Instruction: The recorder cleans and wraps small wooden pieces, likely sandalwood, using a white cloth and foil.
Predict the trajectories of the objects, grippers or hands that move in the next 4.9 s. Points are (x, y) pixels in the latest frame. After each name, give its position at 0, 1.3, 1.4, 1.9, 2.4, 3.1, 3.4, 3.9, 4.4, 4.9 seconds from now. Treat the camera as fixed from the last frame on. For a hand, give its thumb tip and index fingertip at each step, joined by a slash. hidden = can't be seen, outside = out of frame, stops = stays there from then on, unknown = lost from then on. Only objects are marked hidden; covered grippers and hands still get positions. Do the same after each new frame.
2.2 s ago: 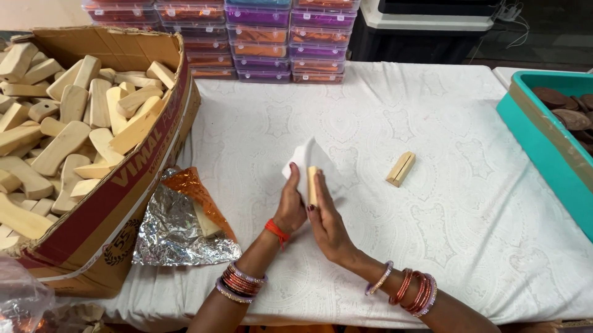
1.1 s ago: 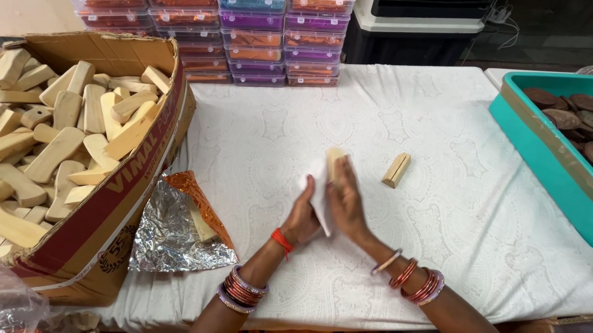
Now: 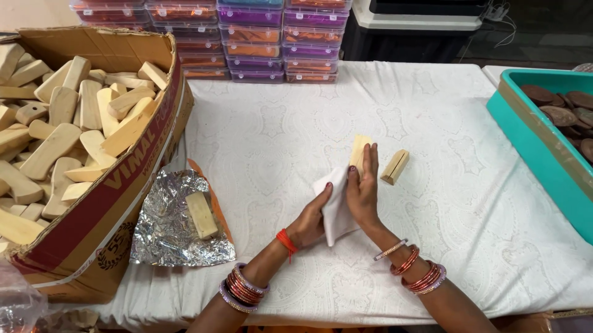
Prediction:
white cloth: (335, 203) (326, 201) (306, 180) (337, 200) (324, 200) (334, 205) (301, 165) (312, 193) (336, 203) (315, 193)
small pale wooden piece: (359, 155) (345, 163) (319, 176) (361, 155) (335, 159) (354, 153) (304, 189) (325, 172) (352, 156) (327, 164)
left hand: (330, 185)/(347, 187) (319, 179)/(341, 181) (298, 168)/(320, 168) (320, 179)/(348, 186) (312, 176)/(337, 182) (321, 182)/(345, 187) (279, 163)/(301, 158) (304, 173)/(330, 179) (323, 181)/(347, 186) (295, 170)/(320, 169)
right hand: (351, 169)/(367, 142) (340, 180)/(349, 149) (319, 198)/(319, 167) (354, 170)/(368, 140) (335, 172)/(343, 140) (350, 172)/(364, 145) (308, 208)/(314, 174) (324, 189)/(336, 158) (349, 172)/(361, 146) (328, 179)/(333, 147)

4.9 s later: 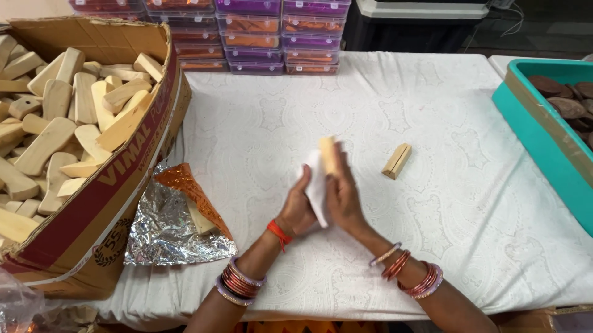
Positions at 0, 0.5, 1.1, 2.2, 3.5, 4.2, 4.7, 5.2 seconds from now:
white cloth: (317, 187) (313, 186) (326, 196) (328, 200) (304, 174) (324, 196) (305, 161) (305, 174)
small pale wooden piece: (329, 157) (320, 162) (346, 154) (348, 150) (318, 167) (341, 153) (301, 184) (317, 175)
left hand: (296, 163)/(323, 162) (299, 164)/(326, 165) (320, 173)/(344, 177) (313, 174)/(342, 180) (287, 163)/(313, 162) (307, 171)/(333, 177) (272, 158)/(299, 149) (290, 162)/(319, 159)
right hand: (330, 173)/(335, 140) (319, 178)/(325, 151) (340, 172)/(354, 143) (343, 170)/(359, 140) (319, 188)/(331, 152) (337, 173)/(355, 141) (307, 206)/(306, 172) (316, 197)/(320, 167)

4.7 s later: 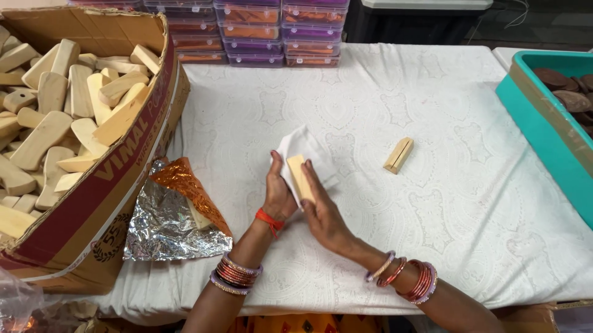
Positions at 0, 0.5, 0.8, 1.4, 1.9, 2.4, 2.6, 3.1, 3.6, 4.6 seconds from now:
white cloth: (304, 155) (303, 168) (330, 189) (316, 173) (301, 158) (333, 186) (315, 173) (320, 174) (315, 159) (306, 179)
small pale wooden piece: (300, 179) (333, 172) (373, 152) (327, 170) (306, 190) (372, 161) stops
small pale wooden piece: (398, 155) (398, 155) (398, 155) (398, 155) (398, 155) (398, 155) (407, 150) (401, 143) (302, 176) (317, 165)
left hand: (271, 152)/(298, 144) (289, 156)/(318, 153) (312, 166)/(339, 167) (291, 158)/(317, 153) (268, 156)/(294, 151) (305, 164)/(345, 175) (285, 158)/(316, 157) (295, 159)/(313, 159) (279, 162)/(315, 165) (294, 160)/(322, 160)
right hand: (306, 200)/(305, 166) (315, 191)/(319, 161) (346, 164)/(363, 133) (322, 180)/(324, 152) (300, 210)/(303, 175) (371, 163)/(370, 130) (384, 155)/(384, 131) (401, 154)/(402, 132) (306, 194)/(306, 165) (315, 180)/(328, 150)

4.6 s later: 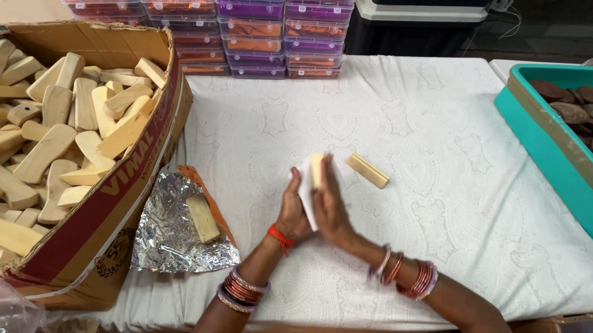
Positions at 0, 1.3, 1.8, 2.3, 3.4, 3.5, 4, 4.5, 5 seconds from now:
white cloth: (308, 187) (308, 167) (335, 199) (311, 186) (306, 165) (307, 171) (302, 164) (314, 188) (339, 203)
small pale wooden piece: (318, 173) (309, 186) (371, 150) (325, 169) (310, 188) (318, 186) (312, 184) (331, 170) (370, 155)
left hand: (296, 168)/(322, 169) (285, 170)/(314, 167) (312, 174)/(347, 178) (291, 172)/(317, 164) (282, 167)/(308, 163) (284, 170)/(309, 163) (283, 166)/(307, 160) (305, 173)/(332, 175) (330, 185)/(351, 181)
right hand: (317, 187)/(329, 158) (311, 206)/(315, 173) (358, 161)/(380, 134) (323, 189)/(331, 159) (311, 208)/(322, 175) (317, 201)/(327, 169) (313, 201)/(318, 169) (329, 186)/(337, 160) (356, 172)/(372, 145)

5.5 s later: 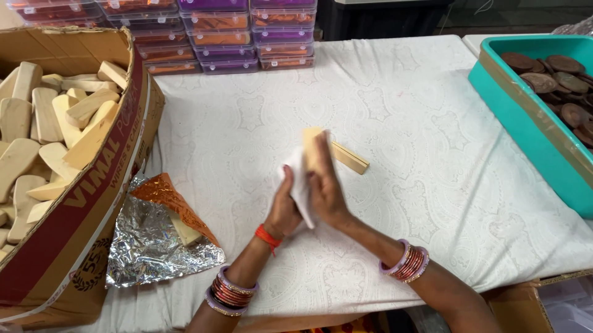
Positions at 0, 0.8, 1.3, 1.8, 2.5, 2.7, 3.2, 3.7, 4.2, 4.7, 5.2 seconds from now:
white cloth: (300, 185) (309, 190) (312, 189) (290, 157) (287, 171) (316, 193) (305, 190) (282, 162) (305, 184) (315, 194) (291, 180)
small pale wooden piece: (313, 151) (324, 146) (327, 141) (284, 170) (293, 164) (333, 143) (316, 148) (285, 170) (319, 147) (326, 139) (301, 161)
left hand: (278, 165)/(306, 160) (292, 170)/(320, 168) (289, 168)/(320, 167) (258, 162)/(291, 155) (260, 161)/(287, 153) (302, 174)/(326, 174) (283, 168)/(308, 167) (254, 160)/(279, 151) (280, 163)/(311, 162) (300, 172)/(326, 166) (268, 162)/(296, 157)
right hand: (313, 171)/(317, 137) (322, 167)/(336, 135) (323, 160)/(334, 128) (295, 186)/(291, 158) (299, 185)/(299, 151) (329, 160)/(341, 132) (316, 166)/(324, 136) (295, 190)/(293, 156) (318, 161)/(328, 132) (325, 158)/(333, 128) (303, 180)/(308, 148)

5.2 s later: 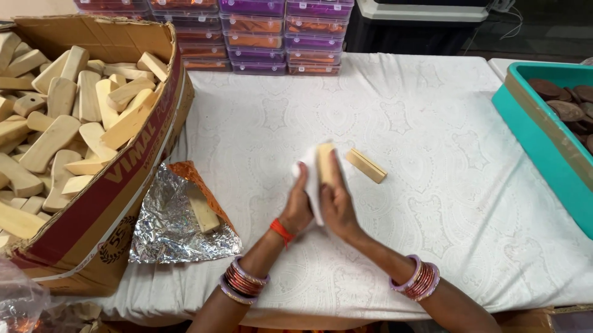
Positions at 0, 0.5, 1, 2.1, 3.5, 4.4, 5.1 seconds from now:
white cloth: (311, 183) (307, 159) (311, 185) (333, 196) (312, 173) (311, 162) (305, 158)
small pale wooden piece: (367, 166) (367, 166) (367, 166) (367, 166) (374, 148) (311, 180) (310, 187)
small pale wooden piece: (325, 165) (308, 183) (324, 165) (357, 155) (351, 173) stops
left hand: (291, 164)/(318, 162) (281, 157)/(306, 150) (302, 165)/(332, 171) (323, 176)/(343, 173) (282, 159)/(308, 156) (296, 160)/(326, 156) (282, 158)/(302, 149)
right hand: (325, 183)/(333, 153) (315, 201)/(319, 167) (329, 186)/(332, 158) (351, 163)/(363, 137) (369, 156)/(373, 135) (318, 195)/(319, 165) (314, 199)/(311, 169)

